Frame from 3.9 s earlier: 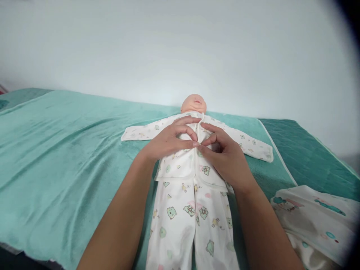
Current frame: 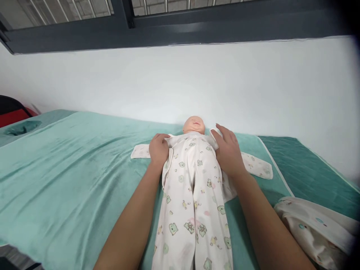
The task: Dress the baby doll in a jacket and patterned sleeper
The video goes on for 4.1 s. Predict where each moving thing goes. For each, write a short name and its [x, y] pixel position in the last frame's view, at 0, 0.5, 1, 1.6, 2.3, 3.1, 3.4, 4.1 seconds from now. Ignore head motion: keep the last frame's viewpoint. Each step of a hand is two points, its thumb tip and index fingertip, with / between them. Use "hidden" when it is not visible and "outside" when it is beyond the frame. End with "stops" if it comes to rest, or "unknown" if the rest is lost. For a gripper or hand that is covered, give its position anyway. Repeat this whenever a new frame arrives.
baby doll with white cloth body: [193, 144] [193, 144] [193, 144] [193, 144] [191, 156] [197, 152] [205, 150] [199, 152]
white printed baby jacket: [170, 159] [171, 158] [170, 158] [162, 169] [164, 175] [167, 171] [172, 168] [170, 168]
left hand: [163, 141]/[170, 138] [168, 145]/[177, 135] [169, 146]/[175, 137] [162, 152]/[170, 140] [164, 152]/[168, 140] [158, 149]/[165, 141] [155, 150]/[165, 144] [165, 148]/[167, 138]
right hand: [221, 147]/[210, 132] [228, 142]/[234, 135] [215, 147]/[211, 140] [220, 153]/[217, 146] [171, 145]/[169, 143] [171, 149]/[170, 144] [183, 144]/[181, 141] [201, 141]/[196, 137]

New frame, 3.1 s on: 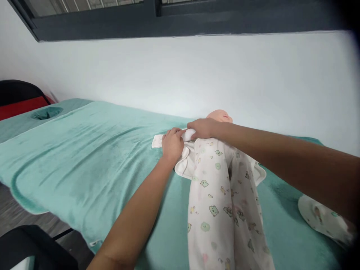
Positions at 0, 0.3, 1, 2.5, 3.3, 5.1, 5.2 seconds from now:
baby doll with white cloth body: [217, 143] [226, 142] [221, 143] [211, 133] [205, 130] [215, 141] [215, 141]
white printed baby jacket: [187, 160] [192, 158] [189, 158] [246, 155] [242, 158] [252, 165] [252, 165]
white printed baby pants: [226, 206] [226, 206] [226, 206] [226, 206] [226, 206] [213, 199] [212, 199]
left hand: [179, 138]/[185, 131] [176, 139]/[184, 134] [185, 138]/[187, 129] [241, 142]/[244, 142] [244, 140]/[243, 133] [211, 142]/[205, 132] [211, 142]/[204, 132]
right hand: [192, 139]/[189, 134] [205, 135]/[202, 132] [227, 131]/[220, 128] [267, 146]/[263, 143] [272, 145]/[267, 142] [223, 147]/[227, 135] [220, 147]/[225, 134]

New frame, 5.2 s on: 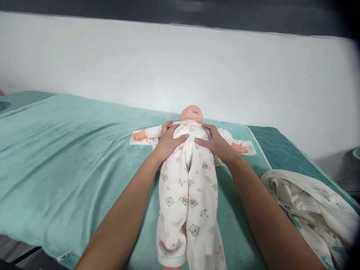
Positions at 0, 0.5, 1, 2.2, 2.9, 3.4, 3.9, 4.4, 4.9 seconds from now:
white printed baby pants: [188, 189] [190, 182] [191, 184] [194, 213] [197, 204] [201, 186] [201, 189] [199, 190] [198, 193]
left hand: [187, 135]/[181, 126] [187, 129]/[182, 124] [186, 131]/[182, 130] [170, 155]/[167, 153] [173, 149]/[171, 153] [177, 136]/[176, 140] [176, 139]/[174, 142] [175, 140]/[172, 142] [173, 143]/[169, 143]
right hand: [196, 140]/[201, 127] [195, 135]/[200, 124] [193, 136]/[200, 133] [215, 161]/[216, 164] [210, 151]/[204, 148] [208, 139]/[207, 137] [203, 146]/[204, 134] [202, 148]/[208, 152] [230, 145]/[225, 156]

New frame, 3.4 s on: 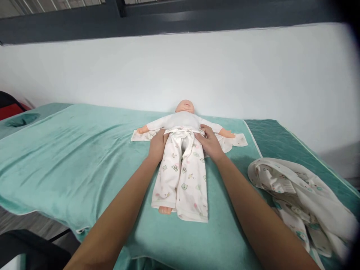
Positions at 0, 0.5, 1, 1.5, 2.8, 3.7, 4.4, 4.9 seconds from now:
white printed baby pants: [182, 171] [182, 171] [182, 174] [183, 174] [181, 167] [184, 179] [183, 183] [182, 189]
left hand: [169, 132]/[169, 136] [168, 135]/[168, 138] [167, 136]/[166, 139] [166, 139]/[164, 140] [166, 133]/[168, 136] [170, 159]/[168, 164] [167, 171]/[166, 179] [166, 175]/[166, 181]
right hand: [195, 133]/[196, 132] [190, 140]/[191, 129] [189, 141]/[195, 145] [213, 137]/[211, 147] [191, 143]/[203, 150] [199, 158]/[212, 169] [195, 161]/[201, 173] [195, 173]/[209, 189]

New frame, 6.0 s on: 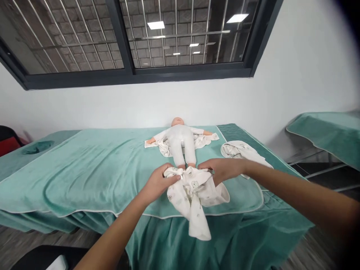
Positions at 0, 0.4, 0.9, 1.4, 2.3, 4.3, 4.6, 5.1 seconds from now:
white printed baby jacket: [200, 140] [200, 140] [200, 140] [200, 140] [200, 140] [200, 140] [184, 143] [189, 139]
white printed baby pants: [194, 192] [194, 161] [191, 167] [189, 173] [160, 161] [152, 168] [152, 168] [176, 157]
left hand: [180, 175]/[176, 174] [180, 133]/[179, 129] [187, 137]/[184, 139] [169, 142]/[162, 146] [159, 148]/[161, 147] [115, 141]/[115, 146] [136, 149]/[135, 152] [175, 148]/[180, 145]
right hand: [211, 191]/[202, 181] [223, 156]/[210, 147] [197, 147]/[205, 139] [194, 147]/[204, 147] [171, 153]/[171, 153] unknown

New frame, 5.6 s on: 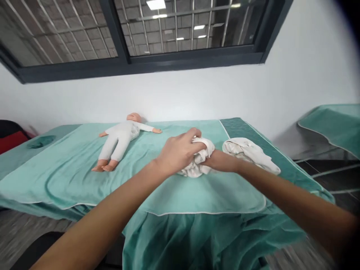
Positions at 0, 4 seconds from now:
white printed baby jacket: [200, 154] [135, 191]
white printed baby pants: [194, 161] [134, 194]
left hand: [192, 148]/[200, 148] [201, 199]/[215, 204]
right hand: [196, 162]/[190, 148] [222, 172]/[221, 170]

